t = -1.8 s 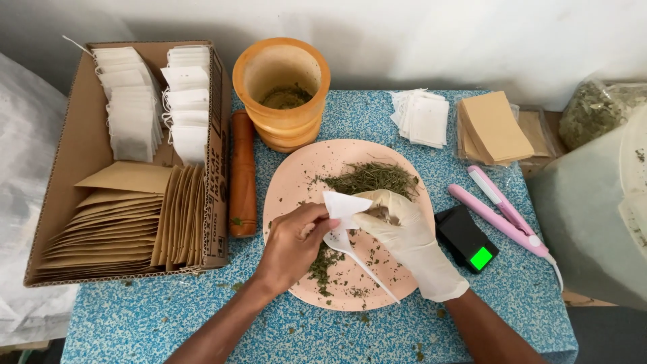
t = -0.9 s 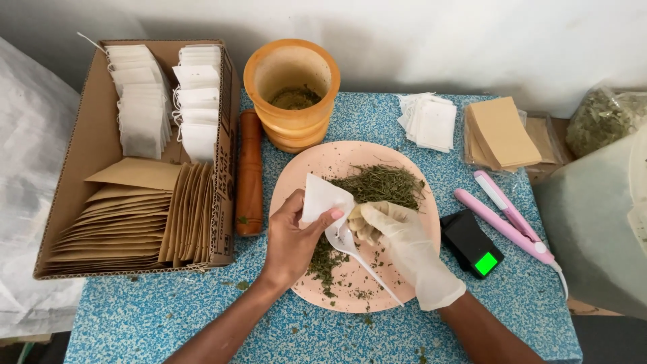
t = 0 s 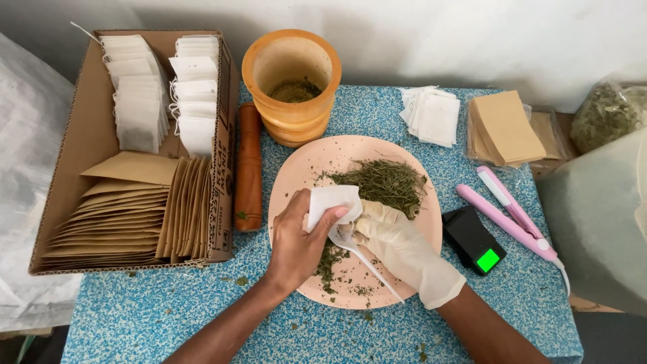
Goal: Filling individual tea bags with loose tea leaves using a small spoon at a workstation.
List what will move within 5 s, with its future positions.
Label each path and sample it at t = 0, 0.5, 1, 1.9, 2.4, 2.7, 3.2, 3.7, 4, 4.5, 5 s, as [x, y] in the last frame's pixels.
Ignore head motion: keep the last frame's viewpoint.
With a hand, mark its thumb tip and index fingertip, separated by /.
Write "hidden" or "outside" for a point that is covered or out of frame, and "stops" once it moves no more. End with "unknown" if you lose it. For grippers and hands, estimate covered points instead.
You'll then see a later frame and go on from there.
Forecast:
left hand: [341, 210]/[328, 212] [350, 211]/[333, 215] [335, 203]/[326, 194] [340, 206]/[334, 208] [354, 219]/[340, 219] [347, 216]/[338, 220] [341, 204]/[331, 215] [330, 199]/[322, 213] [340, 203]/[339, 213] [344, 210]/[344, 219] [347, 223]/[345, 227]
right hand: [353, 226]/[350, 213] [349, 217]/[350, 211] [373, 198]/[360, 202] [361, 206]/[358, 213] [358, 216]/[359, 213] [360, 212]/[363, 207] [360, 211]/[358, 210] [359, 215]/[370, 198] [360, 213]/[360, 203] [375, 195]/[363, 190] [361, 212]/[357, 209]

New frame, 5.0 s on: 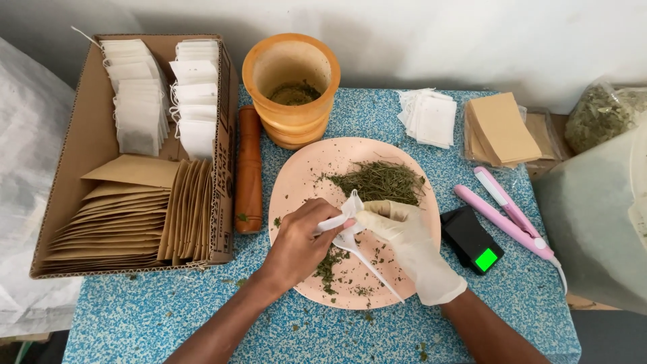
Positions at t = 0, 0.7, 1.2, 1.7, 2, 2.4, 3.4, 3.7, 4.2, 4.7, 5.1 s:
white paper tea bag: [342, 215] [342, 214] [343, 212] [348, 218] [343, 211] [345, 210] [338, 220] [341, 220] [347, 228] [345, 249] [340, 261]
left hand: [346, 223]/[345, 227] [344, 218]/[340, 226] [325, 206]/[324, 213] [335, 204]/[335, 207] [322, 193]/[323, 199] [324, 196]/[326, 201] [340, 215]/[337, 195] [338, 208]/[343, 203] [343, 217]/[354, 216] [353, 232]/[345, 204] [340, 216]/[348, 210]
right hand: [360, 212]/[356, 210] [385, 207]/[375, 216] [367, 208]/[384, 195] [360, 210]/[367, 189] [381, 192]/[375, 184] [361, 207]/[371, 179] [368, 209]/[360, 203] [370, 212]/[362, 202] [361, 221]/[359, 202] [359, 227]/[358, 216] [354, 240]/[350, 233]

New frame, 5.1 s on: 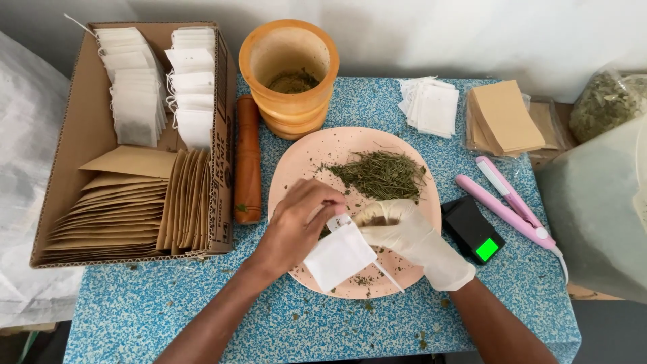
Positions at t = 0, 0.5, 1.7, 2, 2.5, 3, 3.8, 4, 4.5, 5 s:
white paper tea bag: [339, 254] [355, 214] [355, 224] [356, 222] [332, 188] [314, 191] [315, 194] [316, 195] [317, 195] [322, 203]
white plastic spoon: [379, 267] [379, 267] [379, 267] [379, 267] [359, 240] [362, 215] [380, 188] [374, 186] [356, 213] [391, 184]
left hand: [339, 208]/[347, 203] [351, 220]/[359, 210] [366, 247]/[366, 201] [364, 242]/[367, 204] [343, 205]/[342, 171] [322, 208]/[321, 176] [321, 211]/[319, 180] [324, 211]/[322, 180] [325, 213]/[323, 181] [329, 222]/[327, 187]
right hand: [353, 232]/[349, 226] [361, 207]/[361, 197] [357, 215]/[360, 205] [358, 217]/[360, 205] [364, 252]/[374, 238] [373, 225]/[362, 220] [401, 187]/[383, 186] [390, 186]/[379, 185] [379, 209]/[365, 216] [421, 178]/[401, 182]

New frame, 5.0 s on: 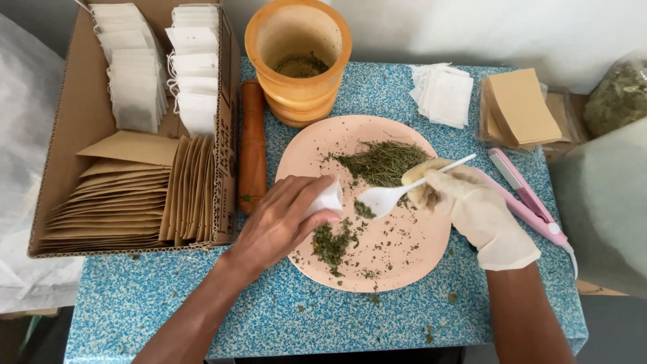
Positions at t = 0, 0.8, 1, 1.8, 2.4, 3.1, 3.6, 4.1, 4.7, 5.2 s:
white plastic spoon: [408, 187] [369, 187] [372, 199] [356, 204] [382, 202] [391, 179] [369, 186] [414, 169] [368, 222] [394, 218]
left hand: [334, 219]/[333, 182] [344, 228]/[341, 185] [344, 222]/[339, 181] [326, 211]/[328, 181] [330, 212]/[328, 179] [340, 220]/[342, 187] [345, 223]/[341, 182] [334, 211]/[330, 176] [325, 208]/[320, 177] [333, 212]/[330, 180]
right hand: [430, 174]/[409, 178] [369, 188]/[354, 188] [372, 195]/[362, 201] [363, 196]/[347, 197] [392, 186]/[377, 193] [399, 167]/[386, 177] [365, 177]/[360, 178] [426, 160]/[413, 161] [377, 215]/[364, 219] [393, 198]/[389, 208]

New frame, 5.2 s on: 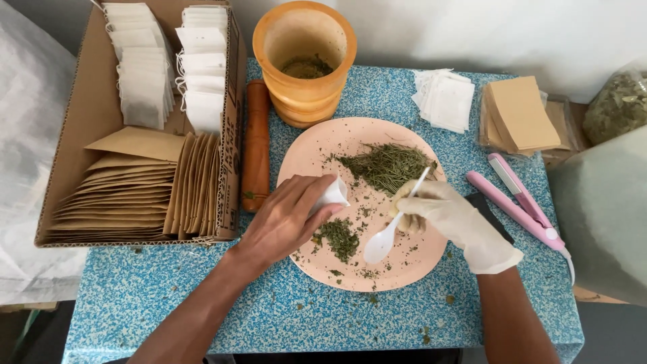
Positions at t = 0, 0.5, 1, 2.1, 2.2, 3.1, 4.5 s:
white plastic spoon: [396, 219] [366, 207] [406, 183] [385, 202] [402, 183] [375, 190] [389, 174]
right hand: [395, 200]/[391, 210] [375, 200]/[363, 202] [424, 171]/[406, 176] [402, 202]/[375, 199] [412, 178]/[399, 172] [385, 188]/[372, 189] [399, 169]/[384, 171]

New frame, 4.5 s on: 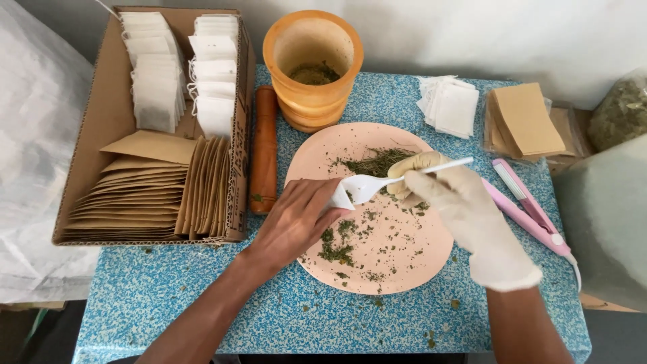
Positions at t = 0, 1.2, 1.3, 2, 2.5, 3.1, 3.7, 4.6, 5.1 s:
white paper tea bag: [341, 198] [326, 184] [325, 185] [327, 186] [334, 192] [338, 201] [334, 190] [326, 190] [325, 190]
white plastic spoon: [396, 179] [356, 230] [367, 227] [381, 219] [382, 216] [395, 184] [402, 194] [383, 225] [378, 231]
left hand: [345, 215]/[343, 182] [332, 199]/[326, 168] [331, 198]/[325, 167] [333, 200]/[327, 168] [340, 208]/[336, 175] [347, 217]/[346, 183] [342, 207]/[337, 175] [331, 204]/[326, 176] [329, 205]/[325, 177]
right hand: [406, 174]/[392, 176] [363, 222]/[352, 227] [372, 217]/[362, 220] [389, 215]/[376, 213] [395, 203]/[382, 207] [412, 176]/[396, 176] [410, 201]/[400, 189] [383, 214]/[374, 217] [376, 224]/[369, 231]

